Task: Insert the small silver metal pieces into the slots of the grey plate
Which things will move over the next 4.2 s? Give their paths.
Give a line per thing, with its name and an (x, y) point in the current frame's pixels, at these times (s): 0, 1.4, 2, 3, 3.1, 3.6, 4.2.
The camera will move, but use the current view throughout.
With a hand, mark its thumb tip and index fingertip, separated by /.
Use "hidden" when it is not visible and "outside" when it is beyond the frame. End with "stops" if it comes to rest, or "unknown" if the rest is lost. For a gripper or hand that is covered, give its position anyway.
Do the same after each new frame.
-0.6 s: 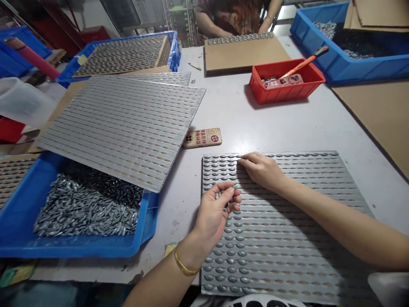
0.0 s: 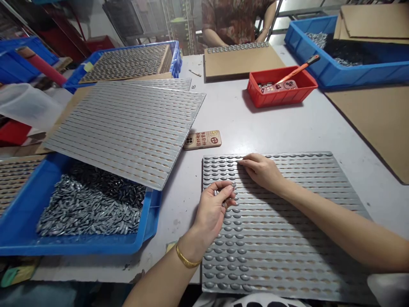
handful of small silver metal pieces: (222, 195) (221, 197) (220, 197) (211, 191) (211, 193) (215, 196) (213, 198)
left hand: (234, 187)/(231, 185) (231, 184)/(231, 187) (230, 184)/(228, 187) (211, 182)/(212, 177) (212, 181)/(213, 179) (224, 184)/(222, 180) (212, 180)/(217, 179)
right hand: (246, 164)/(238, 164) (241, 166)/(237, 167) (238, 184)/(234, 181) (243, 171)/(237, 173) (242, 171)/(236, 173) (237, 176)/(232, 174) (242, 179)/(235, 176)

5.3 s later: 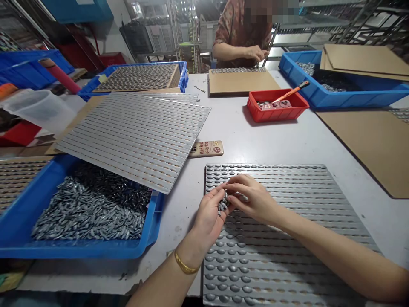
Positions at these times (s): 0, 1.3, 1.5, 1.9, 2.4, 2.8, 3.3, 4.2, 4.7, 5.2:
handful of small silver metal pieces: (223, 203) (214, 198) (220, 202) (224, 207) (220, 202) (203, 197) (216, 201) (217, 201) (216, 199) (221, 204)
left hand: (227, 190)/(229, 184) (214, 188)/(216, 183) (222, 191)/(224, 188) (230, 191)/(235, 187) (220, 189)/(223, 187) (204, 186)/(208, 181) (219, 189)/(221, 185) (217, 188)/(220, 186) (220, 189)/(220, 187) (237, 200)/(234, 196)
right hand: (232, 197)/(222, 189) (249, 189)/(240, 189) (249, 189)/(239, 189) (240, 194)/(231, 189) (245, 190)/(235, 188) (248, 192)/(246, 192) (247, 193)/(242, 193) (247, 196)/(241, 195) (248, 197)/(243, 198) (246, 198)/(241, 194)

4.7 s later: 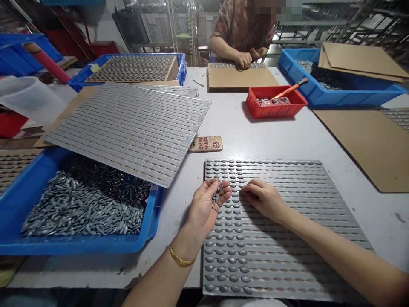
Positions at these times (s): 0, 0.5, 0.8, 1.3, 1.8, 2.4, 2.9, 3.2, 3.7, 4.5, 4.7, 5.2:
handful of small silver metal pieces: (216, 194) (221, 198) (222, 198) (211, 193) (222, 199) (204, 192) (220, 198) (224, 201) (224, 202) (207, 194) (212, 196) (215, 197)
left hand: (220, 183)/(219, 181) (237, 194)/(233, 190) (231, 190)/(228, 188) (215, 183)/(215, 178) (233, 190)/(229, 191) (210, 182)/(211, 178) (224, 187)/(223, 183) (233, 191)/(234, 185) (238, 195)/(236, 195) (209, 185)/(211, 179) (214, 186)/(213, 181) (220, 184)/(222, 181)
right hand: (247, 192)/(242, 193) (245, 192)/(240, 188) (245, 193)/(243, 195) (252, 199)/(242, 199) (250, 197)/(242, 192) (252, 199)/(245, 199) (251, 204)/(243, 205) (251, 200)/(243, 199) (244, 197)/(235, 197) (253, 210)/(250, 212) (253, 210)/(248, 210) (250, 208)/(245, 208)

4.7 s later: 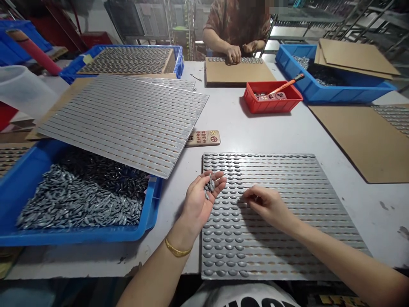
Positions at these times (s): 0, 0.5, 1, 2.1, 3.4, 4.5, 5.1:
handful of small silver metal pieces: (209, 187) (212, 188) (218, 191) (214, 222) (220, 239) (231, 246) (208, 241)
left hand: (211, 177)/(211, 173) (217, 175)/(219, 172) (231, 185)/(230, 182) (217, 210)/(217, 203) (221, 224)/(222, 216) (245, 235)/(243, 236) (210, 225)/(211, 213)
right hand: (249, 200)/(244, 200) (246, 199)/(241, 199) (248, 194)/(240, 189) (249, 205)/(242, 206) (257, 215)/(250, 216) (257, 244)/(248, 243) (257, 221)/(248, 221)

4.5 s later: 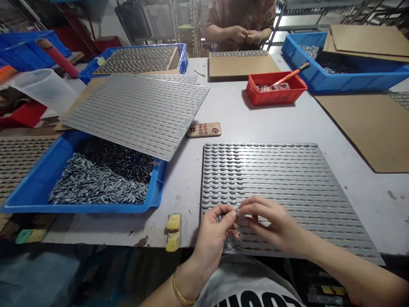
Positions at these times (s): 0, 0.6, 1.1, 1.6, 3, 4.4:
handful of small silver metal pieces: (224, 221) (203, 215) (218, 221) (225, 223) (226, 228) (220, 228)
left hand: (237, 211)/(236, 213) (205, 202)/(207, 193) (228, 212)/(228, 210) (239, 215)/(234, 222) (225, 213)/(232, 206) (227, 218)/(227, 214)
right hand: (247, 219)/(239, 218) (252, 203)/(243, 203) (248, 202)/(241, 202) (245, 220)/(237, 220) (241, 219)/(231, 216) (251, 214)/(241, 213)

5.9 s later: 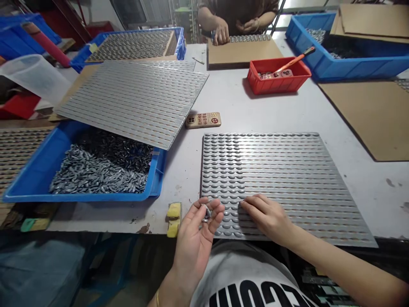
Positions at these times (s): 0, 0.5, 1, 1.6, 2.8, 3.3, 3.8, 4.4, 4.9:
handful of small silver metal pieces: (206, 215) (224, 223) (229, 232) (219, 232) (227, 234) (228, 245) (229, 246) (228, 240) hidden
left hand: (207, 207)/(206, 201) (235, 217)/(232, 211) (246, 231)/(238, 225) (221, 220)/(219, 216) (240, 226)/(240, 221) (235, 242)/(236, 231) (239, 239)/(242, 234) (240, 236)/(238, 232) (229, 239)/(227, 231)
right hand: (250, 211)/(238, 206) (253, 213)/(242, 208) (249, 228)/(248, 233) (252, 217)/(243, 213) (251, 232)/(245, 234) (262, 225)/(252, 226) (254, 220)/(245, 221) (255, 223)/(243, 219) (262, 232)/(250, 231)

